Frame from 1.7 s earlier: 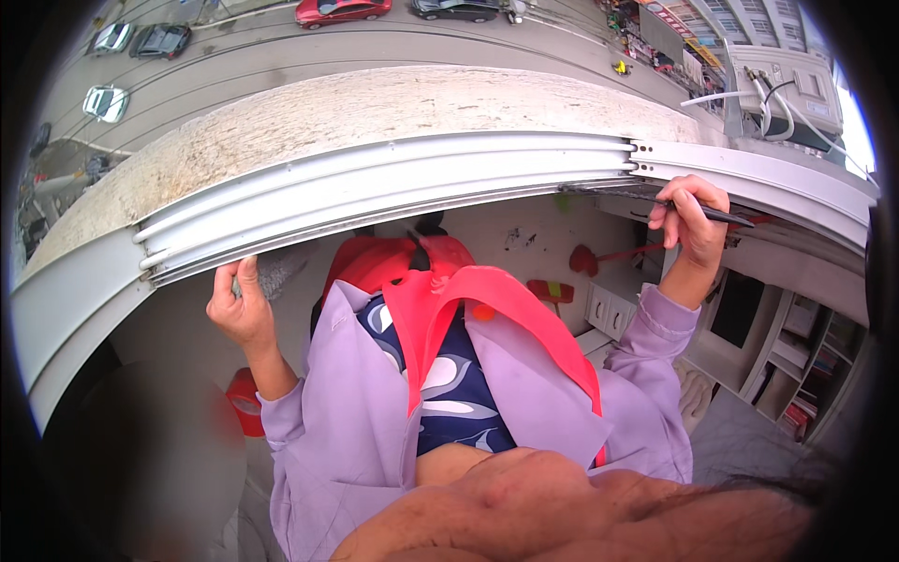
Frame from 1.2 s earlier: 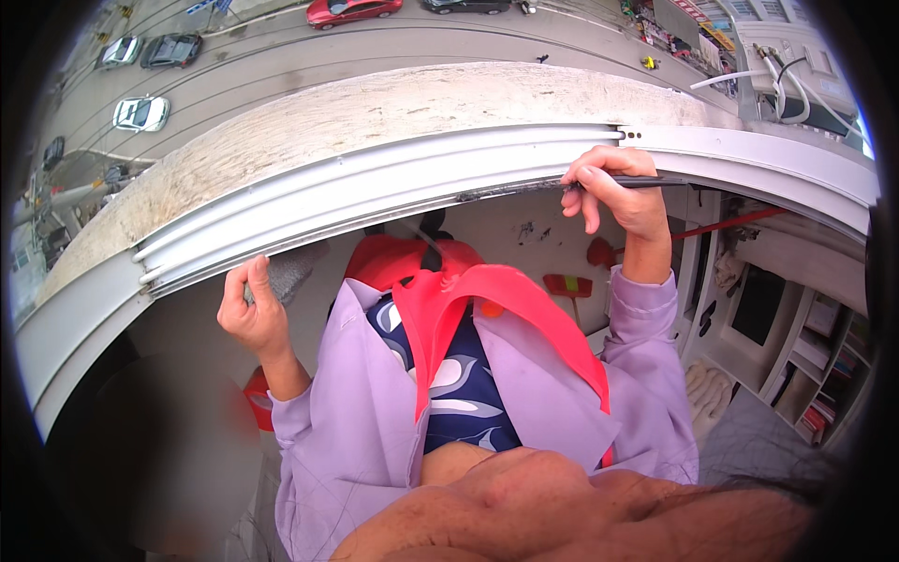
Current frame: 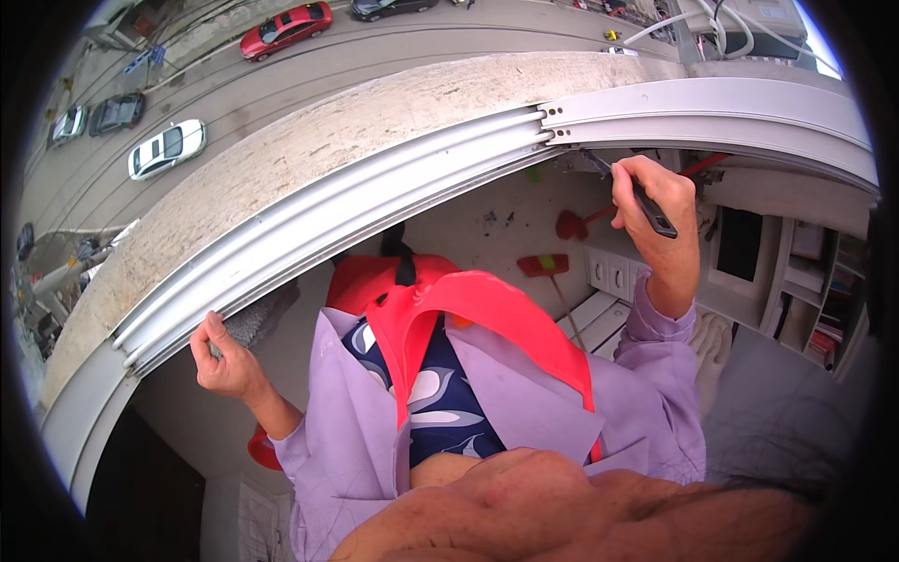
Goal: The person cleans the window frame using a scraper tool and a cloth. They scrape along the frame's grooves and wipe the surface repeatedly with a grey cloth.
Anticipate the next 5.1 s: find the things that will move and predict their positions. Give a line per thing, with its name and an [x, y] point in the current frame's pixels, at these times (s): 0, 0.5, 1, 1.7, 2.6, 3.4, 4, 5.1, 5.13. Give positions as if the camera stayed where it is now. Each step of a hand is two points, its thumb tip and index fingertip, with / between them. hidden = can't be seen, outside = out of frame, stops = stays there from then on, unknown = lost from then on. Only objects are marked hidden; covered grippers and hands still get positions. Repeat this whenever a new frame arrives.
black crevice brush: [627, 185] [615, 189] [604, 179] [581, 202] [496, 136] [338, 207] [260, 242] [271, 257] [269, 265]
grey fluffy cloth: [253, 320] [251, 322] [253, 320] [257, 318] [237, 349] [214, 370] [197, 385] [190, 377] [191, 375]
left hand: [208, 315]/[210, 315] [207, 313]/[211, 315] [207, 315]/[211, 315] [210, 311]/[212, 314] [243, 312]/[224, 321] [255, 315]/[230, 319] [190, 358]/[178, 365] [173, 376]/[173, 371] [174, 376]/[174, 371]
right hand: [618, 173]/[621, 180] [614, 177]/[609, 178] [599, 170]/[598, 173] [586, 186]/[575, 191] [554, 108]/[536, 119] [359, 169]/[368, 182] [258, 212]/[261, 226] [272, 221]/[274, 244] [268, 231]/[269, 251]

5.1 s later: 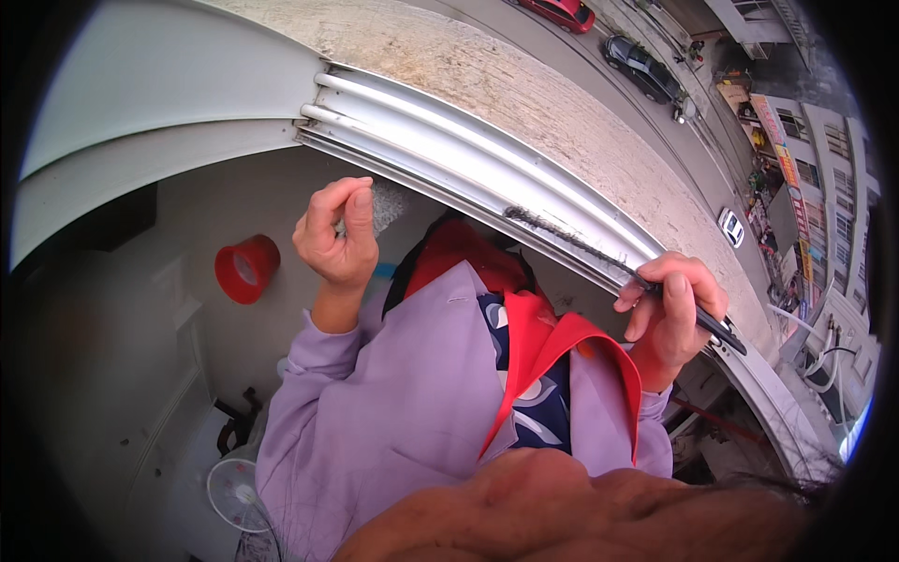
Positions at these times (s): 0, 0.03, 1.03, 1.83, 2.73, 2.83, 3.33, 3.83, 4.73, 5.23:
black crevice brush: [635, 274] [629, 276] [637, 340] [658, 373] [683, 379] [695, 383] [714, 427] [695, 395] [699, 402] [700, 406]
grey fluffy cloth: [379, 208] [382, 208] [421, 215] [521, 252] [495, 236] [490, 238] [484, 239] [468, 229] [432, 221] [435, 217]
left hand: [363, 186]/[361, 179] [364, 186]/[363, 180] [402, 190]/[405, 183] [514, 239]/[510, 219] [488, 205]/[488, 193] [485, 205]/[484, 192] [480, 213]/[470, 198] [462, 200]/[459, 188] [422, 184]/[423, 175] [428, 179]/[426, 171]
right hand: [675, 273]/[649, 274] [665, 271]/[641, 272] [664, 339]/[649, 335] [672, 376]/[666, 371] [695, 381]/[687, 378] [708, 384]/[699, 381] [731, 441]/[723, 433] [705, 400]/[702, 395] [709, 407]/[706, 402] [710, 411]/[707, 405]

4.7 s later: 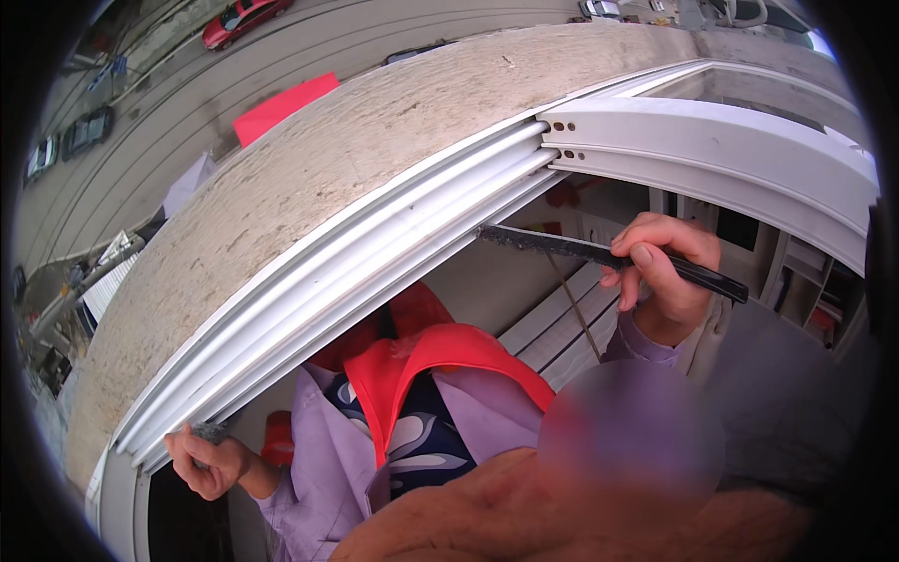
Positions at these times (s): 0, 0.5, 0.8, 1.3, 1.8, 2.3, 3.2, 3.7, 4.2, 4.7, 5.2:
black crevice brush: [612, 257] [615, 270] [658, 255] [619, 252] [679, 258] [671, 262] [506, 354] [380, 397] [188, 442] [530, 297] [228, 443]
grey fluffy cloth: [209, 434] [207, 432] [206, 431] [206, 431] [208, 434] [203, 426] [273, 420] [286, 428] [225, 452] [223, 467] [217, 461]
left hand: [178, 438]/[175, 431] [175, 435]/[172, 428] [175, 433]/[172, 426] [175, 434]/[171, 426] [176, 437]/[174, 431] [175, 428]/[173, 420] [310, 425]/[266, 391] [310, 417]/[291, 415] [241, 446]/[242, 452] [209, 471]/[217, 471] [208, 459]/[217, 463]
right hand: [640, 246]/[626, 245] [642, 257]/[629, 256] [677, 244]/[664, 243] [644, 240]/[627, 242] [699, 246]/[686, 244] [689, 252]/[678, 248] [569, 359]/[534, 343] [423, 393]/[393, 371] [184, 451]/[178, 424] [632, 268]/[538, 296] [240, 482]/[226, 415]

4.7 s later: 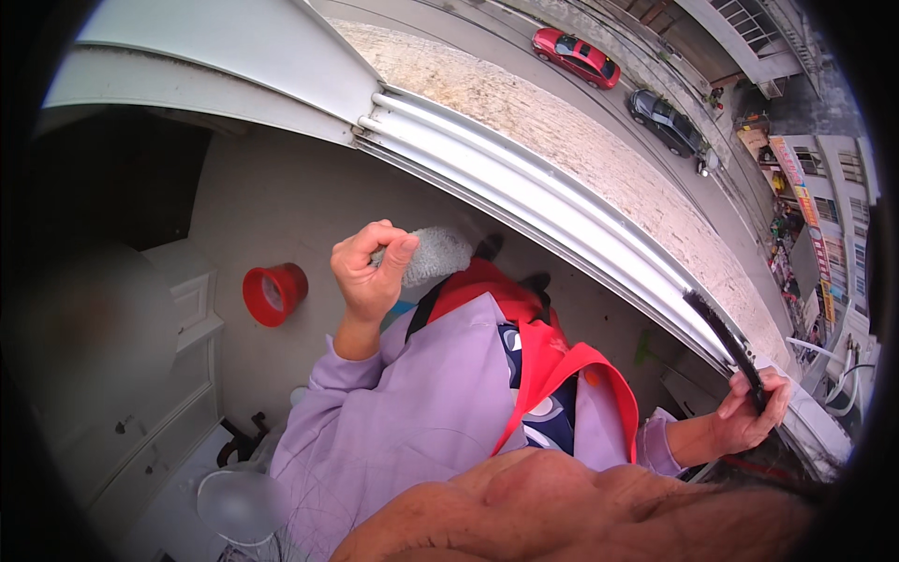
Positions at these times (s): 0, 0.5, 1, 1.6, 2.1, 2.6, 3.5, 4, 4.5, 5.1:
black crevice brush: [751, 377] [615, 282] [556, 254] [504, 219] [524, 235] [538, 215] [560, 208] [610, 235] [637, 263] [600, 268]
grey fluffy cloth: [433, 254] [427, 244] [407, 244] [412, 257] [404, 241] [419, 262] [416, 236] [363, 111] [391, 98] [485, 264]
left hand: [421, 237]/[408, 245] [429, 232]/[417, 243] [413, 245]/[402, 255] [407, 248]/[397, 258] [417, 254]/[406, 263] [422, 259]/[411, 267] [427, 233]/[416, 239] [397, 138]/[367, 105] [428, 118]/[432, 100] [481, 252]/[492, 213]
right hand: [782, 381]/[756, 376] [666, 311]/[626, 273] [587, 279]/[566, 254] [526, 224]/[506, 215] [544, 236]/[522, 226] [576, 216]/[542, 208] [598, 220]/[572, 206] [655, 254]/[620, 232] [670, 279]/[640, 253] [669, 268]/[621, 262]

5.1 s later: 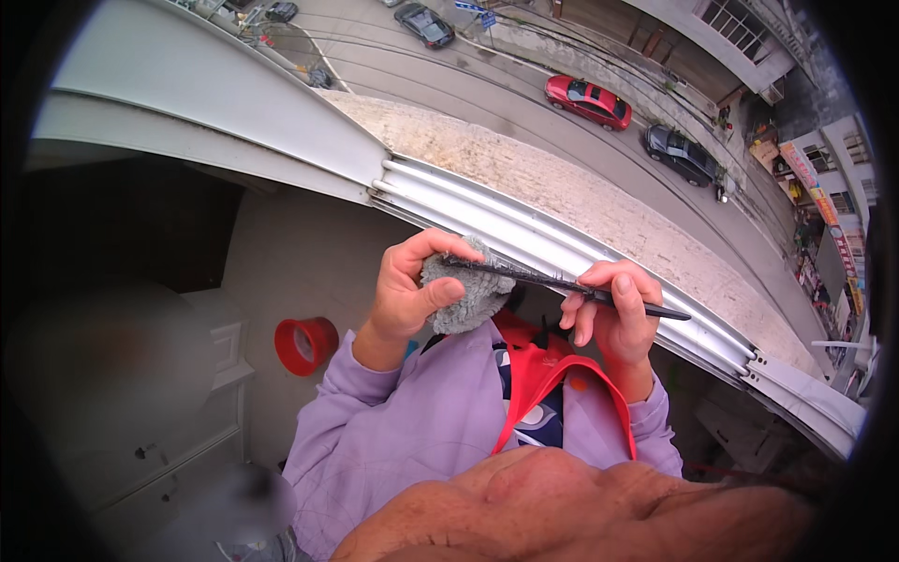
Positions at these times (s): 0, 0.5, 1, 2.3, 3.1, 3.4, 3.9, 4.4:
black crevice brush: [570, 287] [552, 254] [490, 314] [616, 264] [638, 222] [550, 308] [584, 282] [504, 190]
grey fluffy cloth: [468, 291] [534, 335] [502, 321] [528, 308] [507, 245] [489, 259] [507, 266] [459, 222]
left hand: [462, 280]/[471, 250] [520, 340]/[546, 342] [493, 293]/[504, 297] [509, 332]/[520, 274] [432, 190]/[434, 189] [431, 206]/[431, 196] [442, 294]/[457, 276] [407, 219]/[406, 199]
right hand: [634, 276]/[590, 279] [573, 313]/[562, 272] [554, 340]/[545, 328] [598, 335]/[586, 328] [603, 278]/[598, 273] [584, 314]/[588, 295] [605, 301]/[607, 279] [546, 217]/[506, 187]

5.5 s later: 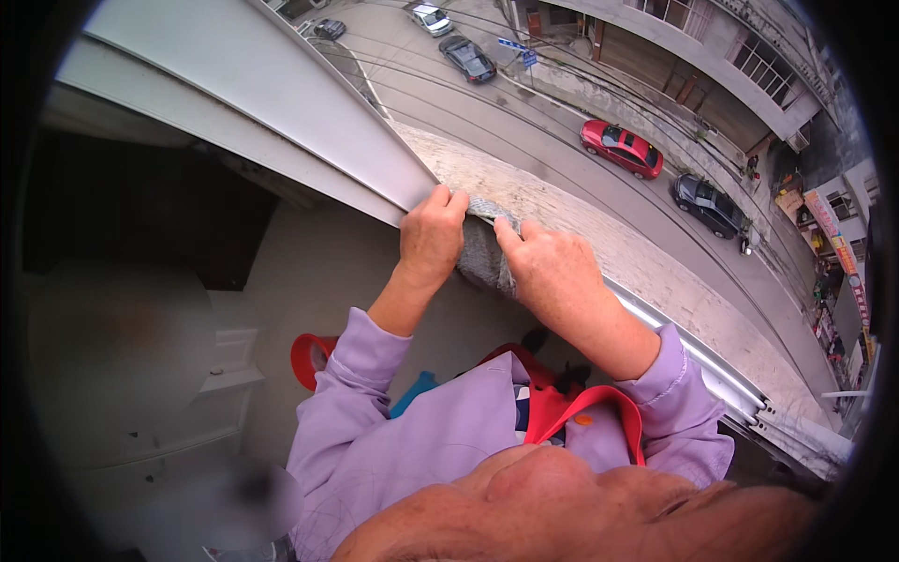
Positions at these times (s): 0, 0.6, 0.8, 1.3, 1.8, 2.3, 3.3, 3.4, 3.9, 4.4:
black crevice brush: [503, 228] [560, 247] [618, 281] [717, 365] [768, 418] [781, 430] [730, 447] [743, 429] [766, 406] [759, 401]
grey fluffy cloth: [485, 246] [517, 266] [558, 286] [663, 355] [745, 408] [765, 430] [699, 411] [682, 430] [655, 418] [438, 361]
left hand: [455, 211]/[459, 210] [511, 240]/[514, 236] [563, 274]/[566, 262] [665, 354]/[671, 340] [729, 402]/[736, 396] [748, 420]/[756, 413] [720, 390]/[726, 384] [709, 423]/[717, 414] [619, 429]/[618, 411] [345, 387]/[355, 345]
right hand: [521, 262]/[506, 226] [591, 277]/[576, 252] [645, 310]/[629, 281] [731, 390]/[726, 364] [775, 447]/[776, 419] [780, 460]/[790, 434] [719, 476]/[726, 441] [711, 457]/[718, 409] [708, 423]/[703, 417] [723, 415]/[712, 413]

